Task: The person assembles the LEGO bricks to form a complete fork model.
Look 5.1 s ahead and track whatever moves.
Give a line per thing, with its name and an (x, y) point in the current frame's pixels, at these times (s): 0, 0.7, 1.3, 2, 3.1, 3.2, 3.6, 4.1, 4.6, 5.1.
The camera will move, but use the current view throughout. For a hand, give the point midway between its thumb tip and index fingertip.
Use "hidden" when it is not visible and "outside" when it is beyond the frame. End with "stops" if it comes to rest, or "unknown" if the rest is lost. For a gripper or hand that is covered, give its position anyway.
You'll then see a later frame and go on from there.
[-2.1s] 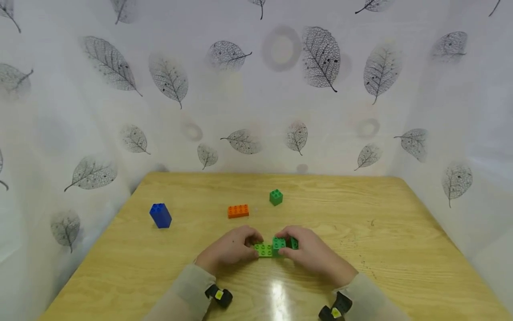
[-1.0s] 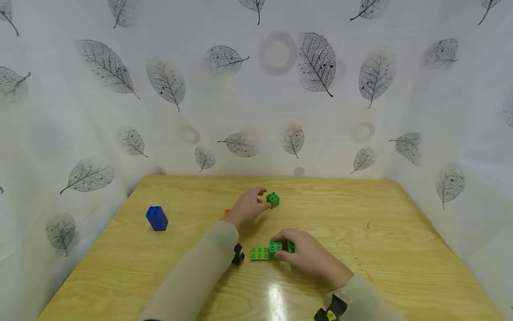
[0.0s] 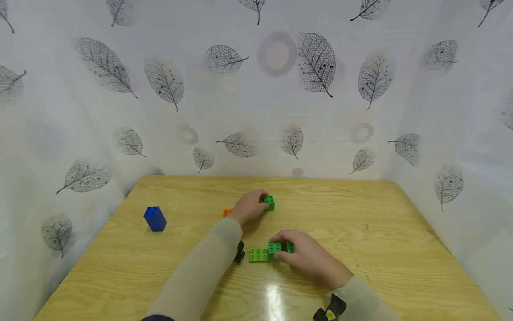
small green square brick: (269, 202) (263, 210) (256, 227) (255, 248) stops
left hand: (268, 201) (262, 208) (256, 225) (255, 246) (257, 249) stops

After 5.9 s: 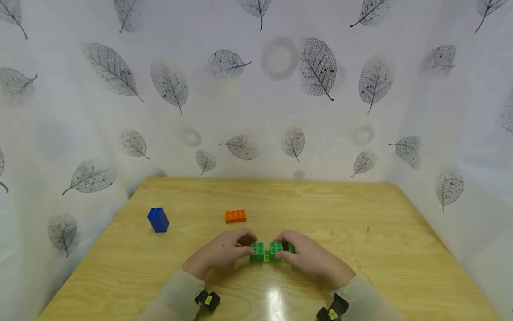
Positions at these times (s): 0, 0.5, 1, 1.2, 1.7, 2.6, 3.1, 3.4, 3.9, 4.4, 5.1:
flat orange brick: (236, 216) (236, 216) (236, 216) (236, 216) (236, 216) (245, 226) (258, 236) (270, 240) (270, 256) stops
small green square brick: (257, 251) (257, 251) (257, 252) (257, 252) (257, 252) (257, 251) (261, 242) (262, 240) (260, 240) (255, 237) (252, 243)
small green square brick: (276, 251) (275, 251) (276, 251) (276, 251) (276, 251) (276, 251) (280, 242) (281, 240) (280, 240) (274, 238) (271, 244)
small green square brick: (292, 249) (291, 249) (291, 249) (292, 249) (292, 249) (293, 248) (297, 241) (299, 238) (299, 239) (292, 239) (289, 244)
left hand: (255, 246) (233, 219) (228, 212) (229, 214) (230, 217) (240, 227) (252, 240) (255, 247) (262, 254) (261, 238) (257, 246)
right hand: (273, 250) (274, 249) (273, 249) (274, 249) (274, 250) (274, 249) (279, 242) (280, 240) (278, 239) (275, 235) (271, 240)

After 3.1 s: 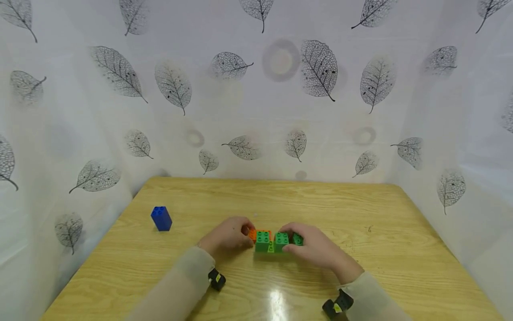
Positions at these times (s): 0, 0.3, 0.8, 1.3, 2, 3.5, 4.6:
flat orange brick: (260, 235) (271, 240) (271, 255) stops
small green square brick: (281, 242) (282, 240) (281, 239) (275, 237) (272, 243) stops
small green square brick: (298, 240) (300, 238) (299, 238) (293, 239) (290, 243) stops
left hand: (253, 239) (257, 246) (263, 253) (262, 237) (258, 245) (268, 245) (263, 246)

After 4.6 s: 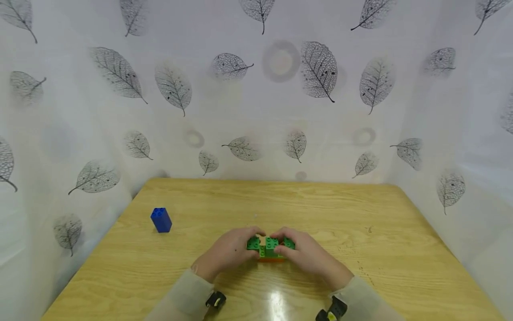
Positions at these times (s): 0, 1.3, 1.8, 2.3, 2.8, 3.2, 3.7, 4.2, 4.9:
left hand: (263, 247) (268, 246) (262, 242) (227, 222) (182, 206) (160, 204) (152, 209) (156, 213) (165, 214)

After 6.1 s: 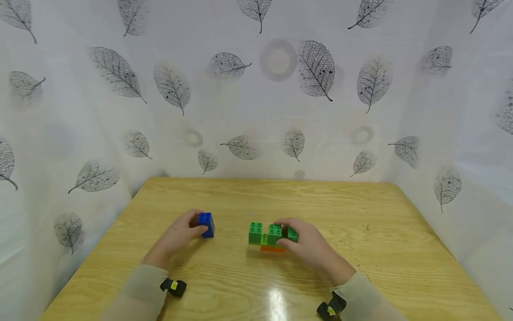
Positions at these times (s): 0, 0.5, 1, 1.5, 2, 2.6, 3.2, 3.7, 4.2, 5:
tall blue brick: (206, 225) (235, 234) (256, 244) (274, 252) stops
small green square brick: (275, 235) (277, 229) (279, 226) (280, 225) (281, 225) (280, 229) stops
small green square brick: (293, 235) (297, 230) (298, 228) (300, 227) (300, 226) (299, 229) (300, 234) stops
left hand: (206, 221) (237, 232) (259, 240) (279, 243) (268, 229) stops
right hand: (274, 233) (277, 229) (279, 225) (280, 224) (281, 224) (280, 229) (282, 231) stops

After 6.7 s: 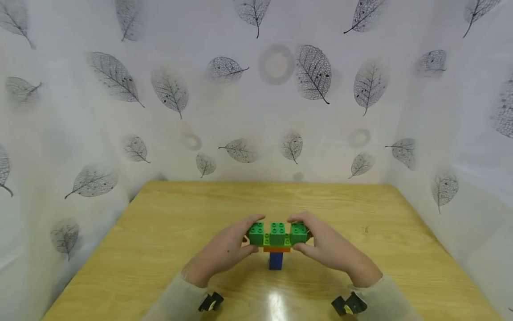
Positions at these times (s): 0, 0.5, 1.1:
long lime green plate: (277, 245) (277, 239) (276, 234)

